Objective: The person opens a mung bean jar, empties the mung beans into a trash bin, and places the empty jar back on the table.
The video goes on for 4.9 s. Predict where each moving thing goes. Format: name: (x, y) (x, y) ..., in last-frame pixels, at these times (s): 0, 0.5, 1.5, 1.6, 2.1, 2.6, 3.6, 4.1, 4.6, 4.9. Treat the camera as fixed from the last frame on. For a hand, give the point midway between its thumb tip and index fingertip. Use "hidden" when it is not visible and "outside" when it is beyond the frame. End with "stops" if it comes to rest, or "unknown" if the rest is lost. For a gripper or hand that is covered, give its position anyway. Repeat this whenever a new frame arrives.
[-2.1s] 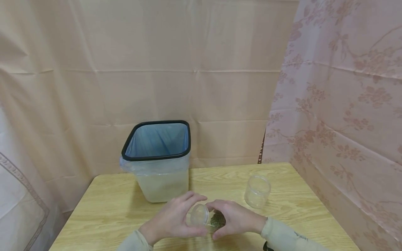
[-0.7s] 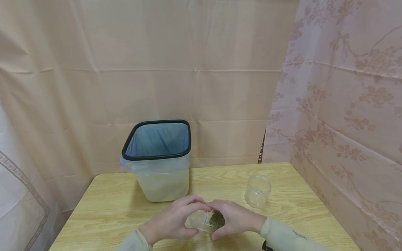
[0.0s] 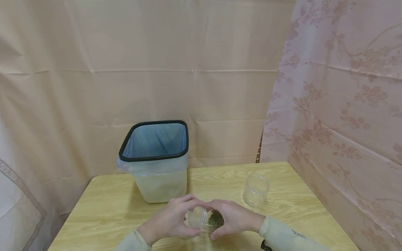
clear plastic mung bean jar: (207, 219) (207, 220) (206, 228) (206, 228) (206, 226) stops
small clear round jar lid: (196, 218) (196, 217) (194, 226) (194, 226) (193, 223) stops
left hand: (206, 220) (205, 218) (203, 229) (203, 229) (204, 225) (206, 225) (201, 223) stops

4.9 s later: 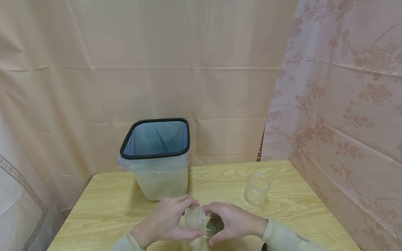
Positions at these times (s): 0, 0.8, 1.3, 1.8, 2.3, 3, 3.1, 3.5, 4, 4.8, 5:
clear plastic mung bean jar: (207, 222) (208, 219) (208, 217) (209, 215) (210, 214) (212, 213) stops
small clear round jar lid: (193, 218) (195, 216) (195, 214) (193, 212) (184, 215) (177, 217) (175, 217) (172, 216) (168, 212) (164, 215) (164, 215)
left hand: (201, 220) (202, 217) (201, 215) (199, 212) (195, 214) (187, 216) (185, 215) (178, 215) (171, 212) (168, 214) (168, 214)
right hand: (204, 225) (206, 222) (205, 220) (207, 218) (209, 217) (209, 216) stops

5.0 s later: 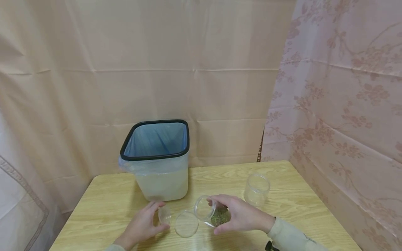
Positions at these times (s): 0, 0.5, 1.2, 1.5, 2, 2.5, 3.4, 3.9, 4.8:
clear plastic mung bean jar: (212, 213) (212, 212) (213, 212) (213, 212) (213, 212) (214, 211) (214, 211) (212, 207) (209, 192)
left hand: (168, 215) (169, 216) (166, 216) (163, 220) (161, 226) (158, 226) (159, 227) (160, 224) (166, 206)
right hand: (211, 215) (211, 214) (211, 214) (211, 214) (211, 214) (212, 214) (211, 212) (210, 208) (207, 194)

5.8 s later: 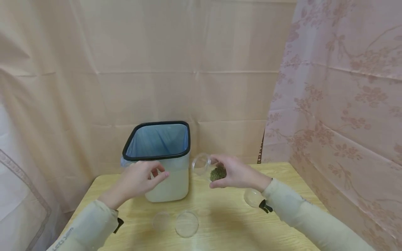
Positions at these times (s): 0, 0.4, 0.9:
clear plastic mung bean jar: (210, 169) (207, 152) (203, 139)
left hand: (168, 175) (153, 158) (133, 145)
right hand: (209, 175) (207, 158) (202, 143)

